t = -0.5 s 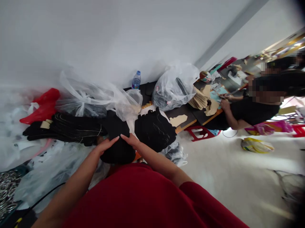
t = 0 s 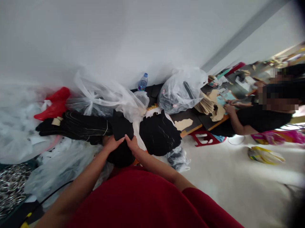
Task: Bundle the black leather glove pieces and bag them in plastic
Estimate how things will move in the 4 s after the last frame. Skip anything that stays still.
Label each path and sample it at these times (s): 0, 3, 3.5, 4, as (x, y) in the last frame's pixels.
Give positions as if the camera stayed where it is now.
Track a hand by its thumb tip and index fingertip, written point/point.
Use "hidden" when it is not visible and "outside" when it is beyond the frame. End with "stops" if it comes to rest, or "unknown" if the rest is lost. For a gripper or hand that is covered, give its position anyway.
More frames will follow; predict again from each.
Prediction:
translucent plastic bag: (123, 101) (133, 98) (125, 91) (117, 98)
stack of black and tan leather pieces: hidden (146, 95) (167, 78) (169, 94)
left hand: (124, 138)/(121, 133) (96, 79)/(90, 56) (100, 76)/(99, 65) (111, 76)/(109, 78)
right hand: (125, 135)/(129, 135) (139, 99)/(135, 95) (156, 83)/(154, 77) (177, 85)/(168, 85)

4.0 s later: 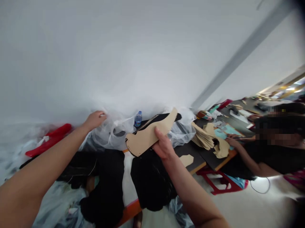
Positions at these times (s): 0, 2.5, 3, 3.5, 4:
stack of black and tan leather pieces: (152, 133) outside (84, 215) (79, 227) (86, 223)
left hand: (106, 115)/(105, 116) outside/(71, 226) outside/(74, 209) unknown
right hand: (156, 127)/(151, 125) outside outside/(96, 222) outside/(87, 227) outside/(93, 223)

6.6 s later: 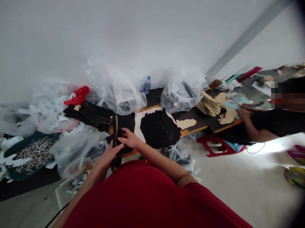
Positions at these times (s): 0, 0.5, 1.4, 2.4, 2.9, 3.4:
stack of black and tan leather pieces: (116, 142) (118, 140) (119, 142) (109, 144) (115, 140) (117, 140)
left hand: (123, 142)/(121, 137) (125, 140)/(124, 138) (125, 141)/(123, 139) (110, 141)/(117, 143) (120, 141)/(119, 140) (117, 140)/(123, 141)
right hand: (116, 139)/(120, 129) (121, 136)/(124, 128) (120, 138)/(123, 129) (121, 130)/(127, 121) (115, 139)/(119, 129) (135, 135)/(132, 129)

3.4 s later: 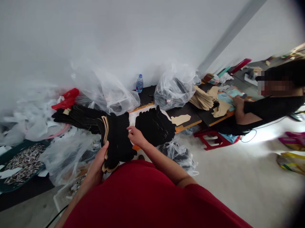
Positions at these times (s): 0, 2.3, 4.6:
right hand: (129, 135)/(126, 129) (124, 134)/(122, 131) (112, 147)/(115, 137)

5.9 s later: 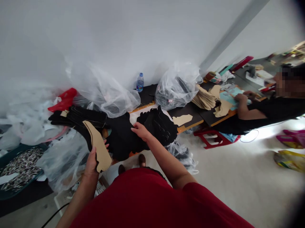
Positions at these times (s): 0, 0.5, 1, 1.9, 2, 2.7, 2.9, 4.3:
stack of black and tan leather pieces: (98, 146) (98, 146) (107, 145) (116, 141) (116, 140) (115, 140) (115, 141) (110, 147)
left hand: (97, 145)/(105, 142) (93, 145)/(105, 142) (109, 146)/(113, 144) (122, 141)/(119, 138) (121, 140)/(120, 138) (121, 143)/(118, 138) (119, 144)/(116, 139) (116, 149)/(114, 143)
right hand: (131, 128)/(133, 128) (116, 135)/(117, 127) (110, 141)/(112, 130) (131, 136)/(129, 128) (136, 133)/(135, 126) (115, 135)/(118, 127) (114, 136)/(116, 128) (114, 136)/(112, 132)

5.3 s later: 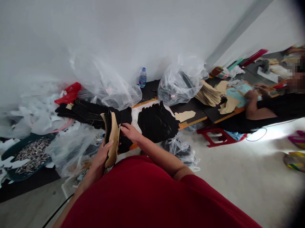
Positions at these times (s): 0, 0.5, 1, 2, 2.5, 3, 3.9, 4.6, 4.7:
stack of black and tan leather pieces: (112, 138) (105, 139) (106, 137) (112, 136) (115, 132) (116, 132) (110, 136) stops
left hand: (115, 140)/(115, 139) (106, 137)/(114, 137) (111, 138)/(109, 134) (111, 135)/(116, 136) (119, 134)/(118, 131) (120, 133)/(119, 131) (116, 138)/(112, 134) (118, 138)/(115, 136) (116, 139)/(114, 137)

